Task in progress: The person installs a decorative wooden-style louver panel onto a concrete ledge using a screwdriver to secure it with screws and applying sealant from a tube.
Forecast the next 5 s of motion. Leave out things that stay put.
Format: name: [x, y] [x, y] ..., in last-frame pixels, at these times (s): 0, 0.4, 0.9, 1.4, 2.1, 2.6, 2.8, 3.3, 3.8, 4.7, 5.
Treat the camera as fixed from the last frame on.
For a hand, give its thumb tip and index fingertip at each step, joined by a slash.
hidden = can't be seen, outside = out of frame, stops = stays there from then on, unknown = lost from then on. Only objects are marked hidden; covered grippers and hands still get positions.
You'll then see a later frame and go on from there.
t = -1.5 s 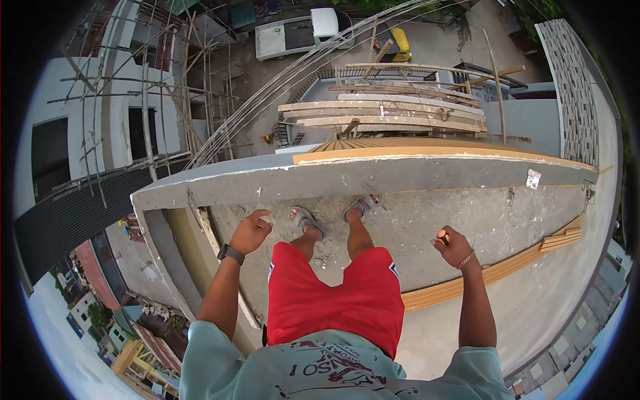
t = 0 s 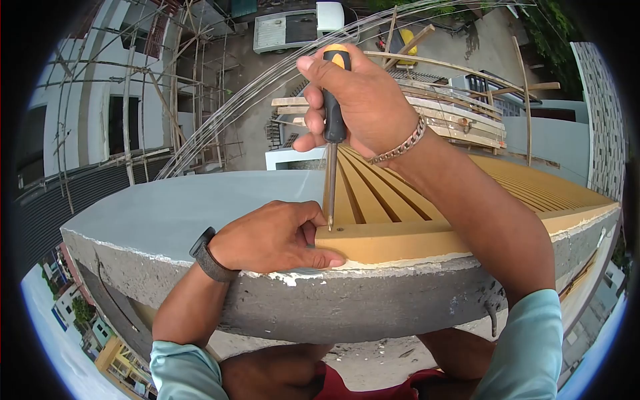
black and orange screwdriver: [334, 128] [344, 130] [336, 134] [345, 132] [355, 133] [329, 134] [333, 133] [323, 134] [334, 133] [340, 129] [343, 128]
left hand: [341, 266]/[313, 236] [335, 269]/[315, 233] [336, 268]/[312, 233] [360, 168]/[363, 190] [351, 180]/[342, 207] [348, 174]/[333, 205] [355, 174]/[336, 207] [349, 171]/[329, 208] [354, 171]/[330, 206] [361, 194]/[343, 215] [355, 203]/[339, 217]
right hand: [305, 63]/[312, 72] [316, 66]/[324, 74] [309, 71]/[313, 70] [315, 39]/[334, 68] [336, 13]/[332, 63] [317, 27]/[313, 64] [323, 33]/[317, 69] [301, 38]/[298, 68] [315, 26]/[321, 65] [312, 37]/[317, 68] outside/[328, 48]

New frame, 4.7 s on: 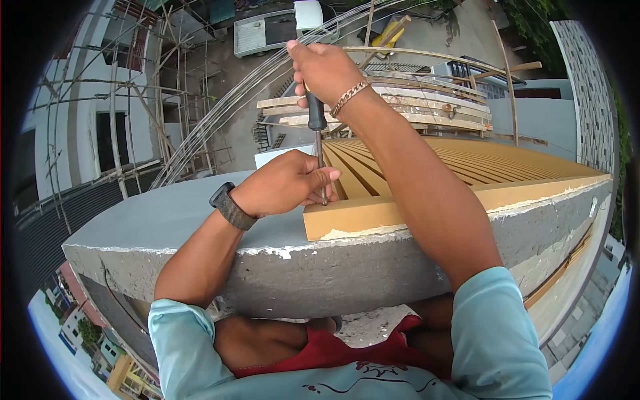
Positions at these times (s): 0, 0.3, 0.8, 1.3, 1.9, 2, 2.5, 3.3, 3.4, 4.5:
black and orange screwdriver: [317, 119] [316, 116] [311, 117] [310, 116] [312, 116] [324, 116] [324, 117] [310, 118] [309, 117] [303, 117]
left hand: [339, 173]/[327, 193] [335, 180]/[324, 196] [334, 188]/[326, 197] [339, 190]/[327, 201] [339, 187]/[324, 200] [338, 176]/[328, 198] [337, 175]/[326, 200] [340, 184]/[324, 199] [337, 189]/[319, 201] [333, 195]/[324, 199]
right hand: [286, 43]/[293, 69] [286, 14]/[298, 53] [278, 29]/[283, 62] [282, 24]/[294, 58] [284, 45]/[279, 56] [300, 31]/[289, 39] [285, 38]/[283, 52] [273, 36]/[279, 68] [273, 30]/[275, 64] [245, 46]/[266, 77]

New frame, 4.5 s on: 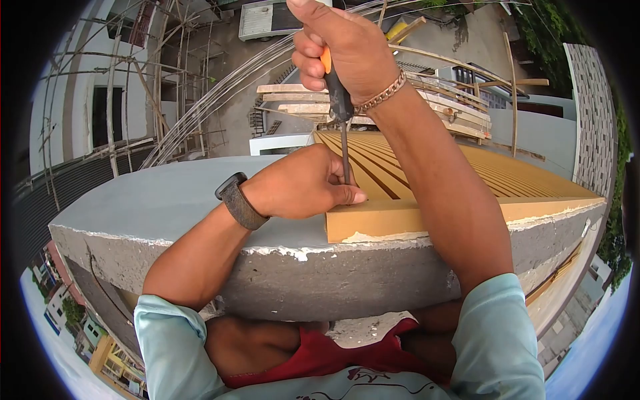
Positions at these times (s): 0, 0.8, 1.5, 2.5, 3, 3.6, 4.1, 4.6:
black and orange screwdriver: [341, 107] [341, 104] [346, 102] [353, 101] stops
small metal screw: hidden [348, 204] [347, 202] hidden hidden hidden [351, 189] [350, 190]
right hand: [288, 17]/[303, 56] [310, 16]/[314, 45] [297, 46]/[330, 55] [336, 51]/[337, 37] [323, 51]/[333, 43] [322, 54]/[328, 41] [329, 45]/[328, 37] [347, 33]/[326, 23]

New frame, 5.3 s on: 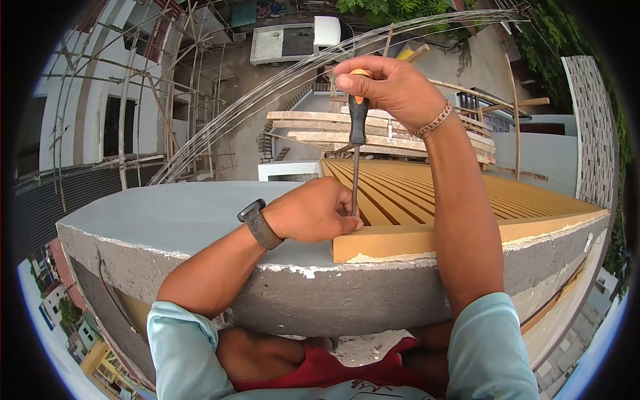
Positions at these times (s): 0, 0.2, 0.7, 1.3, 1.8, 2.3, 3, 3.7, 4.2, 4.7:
right hand: [342, 85]/[335, 71] [346, 86]/[341, 67] [348, 83]/[342, 67] [345, 76]/[327, 70] [350, 76]/[352, 66] [347, 74]/[349, 72] [339, 68]/[346, 62] [348, 76]/[352, 69] [342, 70]/[344, 64] [341, 62]/[342, 63]

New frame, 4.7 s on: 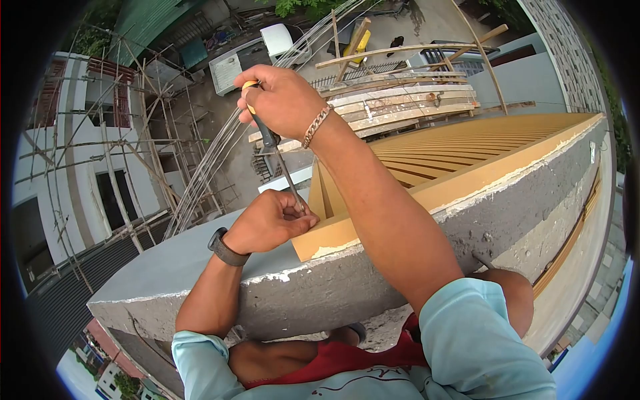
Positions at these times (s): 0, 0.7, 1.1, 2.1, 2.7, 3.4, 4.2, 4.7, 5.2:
black and orange screwdriver: [271, 140] [271, 137] [274, 135] [277, 135] [279, 136] [281, 136] [300, 122] [378, 176] [385, 167]
left hand: [308, 221]/[306, 223] [311, 221]/[306, 223] [313, 220]/[308, 222] [312, 219]/[305, 222] [312, 216]/[304, 222] [311, 217]/[305, 224] [310, 205]/[304, 214] [310, 205]/[299, 212] [296, 184]/[296, 198]
right hand: [231, 95]/[239, 92] [242, 92]/[243, 90] [243, 102]/[247, 91] [244, 89]/[247, 89] [246, 92]/[249, 87] [256, 76]/[254, 74] [239, 116]/[251, 116] [385, 186]/[393, 176] [396, 184]/[397, 174]

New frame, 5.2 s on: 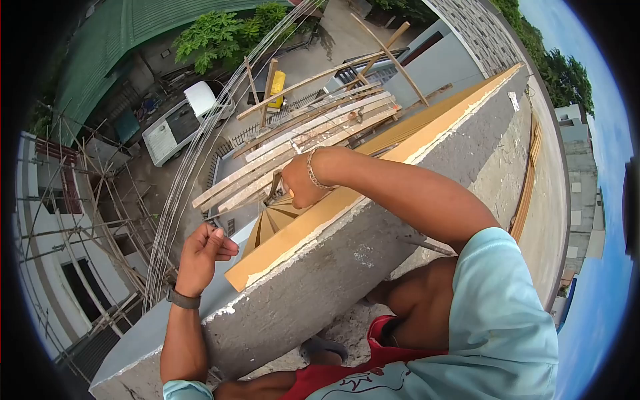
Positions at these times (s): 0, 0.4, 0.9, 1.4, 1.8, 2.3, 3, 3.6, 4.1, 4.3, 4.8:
black and orange screwdriver: [291, 193] [302, 155] [397, 111] [595, 248] [585, 190] [574, 141] [534, 128] [475, 71] [431, 112] [435, 129] [471, 108]
left hand: [219, 229]/[223, 241] [208, 229]/[218, 224] [179, 239]/[186, 243] [273, 395]/[282, 385] [466, 252]/[456, 236] [478, 195]/[466, 191] [391, 145]/[377, 159] [392, 145]/[382, 157] [389, 155]/[384, 159] stops
right hand: [303, 204]/[305, 196] [306, 169]/[315, 163] [380, 121]/[381, 121] [590, 259]/[585, 251] [581, 183]/[576, 171] [569, 128]/[561, 114] [524, 114]/[516, 102] [465, 47]/[457, 40] [432, 116]/[426, 114] [434, 139]/[427, 127] [472, 124]/[460, 103]

